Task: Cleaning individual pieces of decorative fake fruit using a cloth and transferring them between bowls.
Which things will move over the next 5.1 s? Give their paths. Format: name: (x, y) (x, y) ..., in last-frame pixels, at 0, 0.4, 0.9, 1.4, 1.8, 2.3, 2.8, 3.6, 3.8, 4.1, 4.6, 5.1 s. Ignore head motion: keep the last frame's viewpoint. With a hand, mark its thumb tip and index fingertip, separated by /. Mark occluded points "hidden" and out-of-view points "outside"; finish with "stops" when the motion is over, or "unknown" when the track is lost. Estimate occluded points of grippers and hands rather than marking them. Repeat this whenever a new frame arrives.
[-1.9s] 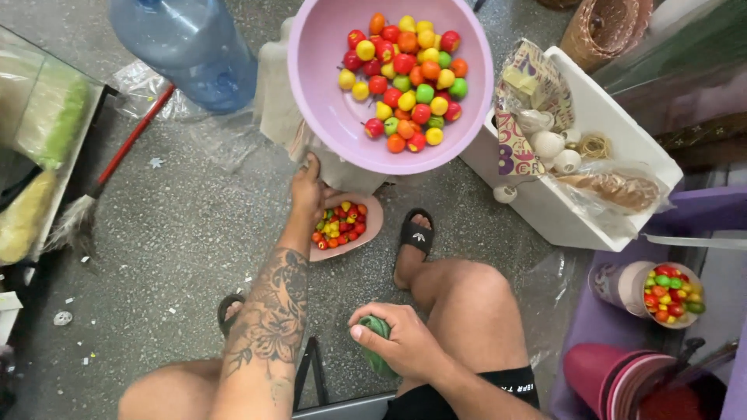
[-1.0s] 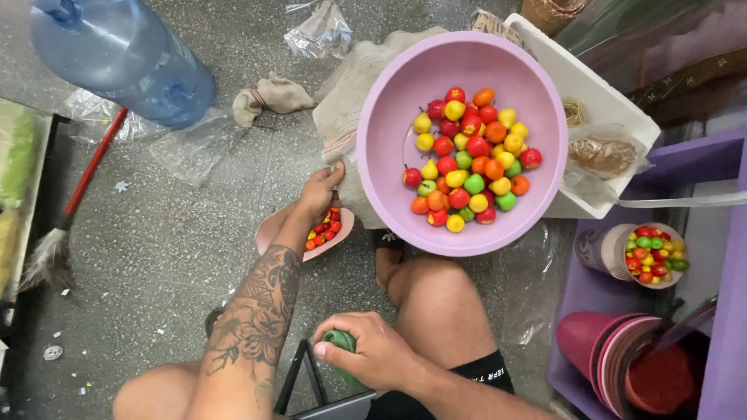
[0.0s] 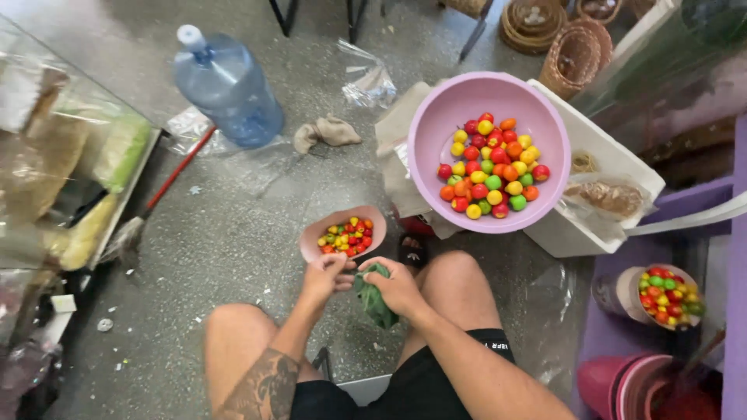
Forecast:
green cloth: (375, 297) (367, 318) (359, 333) (398, 302) (412, 290) (401, 250) (324, 195) (339, 201) (345, 193) (345, 210) (408, 228) (358, 215)
small red fake apple: (445, 171) (445, 171) (445, 171) (445, 171) (414, 175) (372, 181) (307, 172) (315, 187) (320, 177) (326, 179) (332, 183) (351, 186)
left hand: (346, 255)/(349, 259) (353, 302)/(346, 292) (329, 291)/(329, 286) (416, 196)/(413, 194) (444, 175)/(446, 174) (371, 181)/(369, 177) (312, 178)/(311, 162) (315, 194)/(314, 175) (327, 190)/(324, 168) (335, 188)/(327, 168) (323, 187)/(335, 174) (352, 192)/(350, 175)
right hand: (364, 279)/(358, 270) (360, 306)/(349, 285) (368, 325)/(351, 307) (411, 300)/(401, 261) (424, 290)/(415, 255) (428, 231)/(407, 219) (320, 179)/(325, 163) (335, 177)/(336, 177) (340, 178)/(343, 173) (344, 178)/(342, 179) (412, 187)/(384, 188) (363, 186)/(361, 179)

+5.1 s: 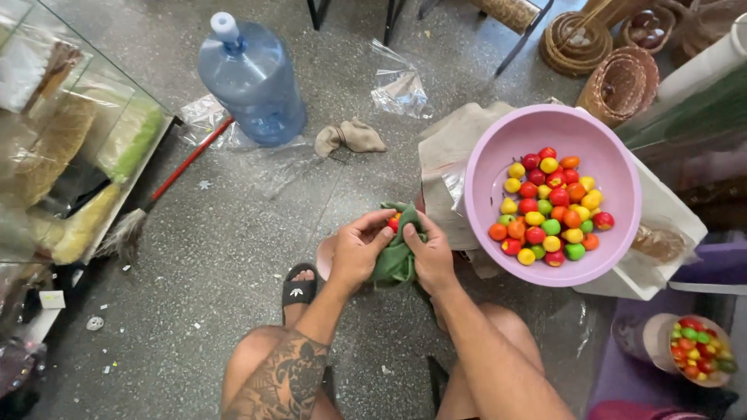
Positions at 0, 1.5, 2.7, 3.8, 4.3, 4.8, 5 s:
small red fake apple: (394, 222) (389, 225) (385, 233) (396, 239) (391, 227) stops
left hand: (394, 228)/(392, 207) (396, 235)/(385, 207) (393, 244)/(385, 222) (398, 242)/(395, 226) (393, 230)/(388, 213) (391, 229)/(392, 216) (390, 230)/(393, 217)
right hand: (405, 221)/(401, 210) (405, 215)/(402, 214) (393, 234)/(395, 225) (408, 223)/(404, 224) (392, 234)/(394, 218) (401, 231)/(402, 221) (401, 232)/(404, 220)

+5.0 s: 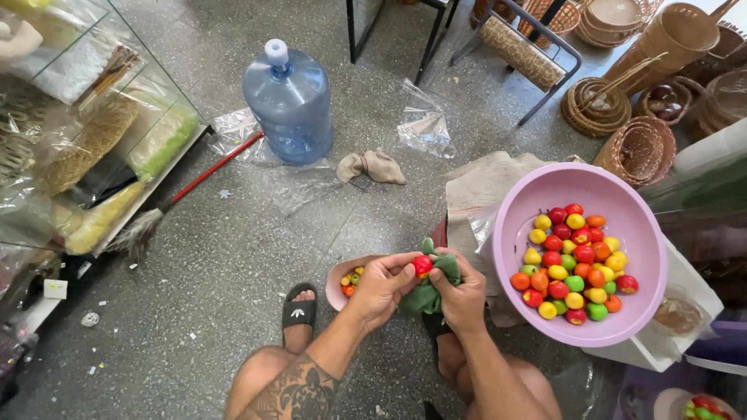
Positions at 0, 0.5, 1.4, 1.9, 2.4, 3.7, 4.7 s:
green cloth: (428, 286) (429, 288) (422, 288) (423, 291) (421, 284) (422, 309) (451, 332)
small red fake apple: (421, 266) (424, 269) (420, 263) (420, 265) (416, 258) (405, 248) hidden
left hand: (417, 265)/(420, 252) (420, 268)/(422, 255) (417, 271)/(423, 256) (418, 273)/(424, 254) (410, 262)/(419, 244) (404, 261)/(402, 233) (438, 256)/(433, 246)
right hand: (429, 268)/(432, 257) (426, 274)/(432, 259) (437, 261)/(424, 254) (432, 260)/(426, 253) (438, 256)/(424, 252) (417, 277)/(417, 283) (423, 304)/(431, 306)

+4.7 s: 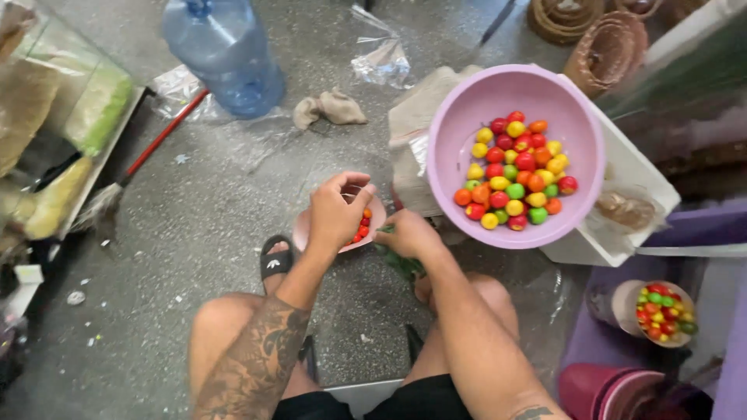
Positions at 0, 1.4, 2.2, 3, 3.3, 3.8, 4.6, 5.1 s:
green cloth: (403, 261) (404, 258) (362, 224) (363, 222) (374, 222) stops
small orange fake fruit: (462, 197) (469, 173) (335, 202) (340, 199) (348, 200) (349, 192) (349, 197) (348, 203)
left hand: (374, 189)/(371, 180) (465, 187)/(466, 166) (340, 208)/(331, 194) (345, 203)/(345, 188) (354, 206)/(352, 185) (352, 207)/(350, 183) (351, 205)/(350, 182) (359, 214)/(351, 188)
right hand: (373, 238)/(383, 240) (391, 224)/(385, 215) (378, 185)/(363, 184) (361, 192)/(359, 184) (374, 188)/(372, 186) (376, 187)/(373, 184) (374, 188)/(372, 187) (365, 193)/(366, 192)

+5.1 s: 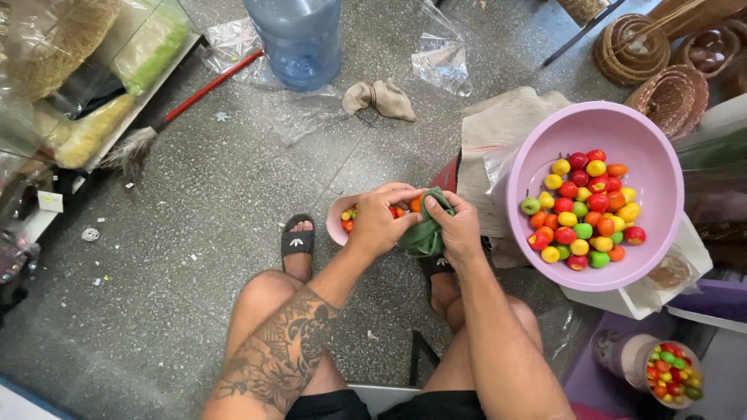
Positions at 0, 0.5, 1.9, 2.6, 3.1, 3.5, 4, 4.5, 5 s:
left hand: (423, 218)/(422, 189) (412, 190)/(419, 175) (422, 206)/(421, 180) (421, 197)/(418, 180) (416, 198)/(414, 179) (418, 194)/(415, 176) (415, 198)/(413, 183) (411, 200)/(416, 186) (408, 187)/(411, 184)
right hand: (428, 196)/(427, 195) (453, 187)/(445, 185) (423, 193)/(423, 181) (436, 185)/(428, 186) (423, 191)/(422, 186) (423, 190)/(421, 183) (414, 200)/(419, 185) (428, 190)/(430, 179) (411, 200)/(421, 179)

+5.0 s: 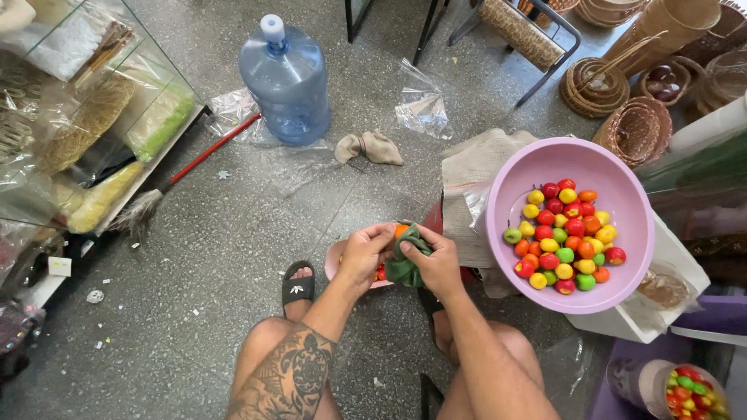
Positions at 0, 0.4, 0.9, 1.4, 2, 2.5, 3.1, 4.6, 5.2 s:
left hand: (397, 227)/(399, 224) (398, 222)/(402, 226) (402, 229)/(402, 223) (410, 230)/(407, 217) (408, 231)/(402, 219) (404, 231)/(399, 216) (403, 238)/(398, 218) (389, 223)/(395, 224) (380, 218)/(392, 227)
right hand: (400, 239)/(408, 218) (395, 244)/(402, 230) (411, 235)/(410, 230) (417, 225)/(421, 229) (414, 226)/(417, 227) (404, 223)/(405, 219) (407, 222)/(406, 222) (395, 237)/(401, 231) (418, 223)/(418, 229)

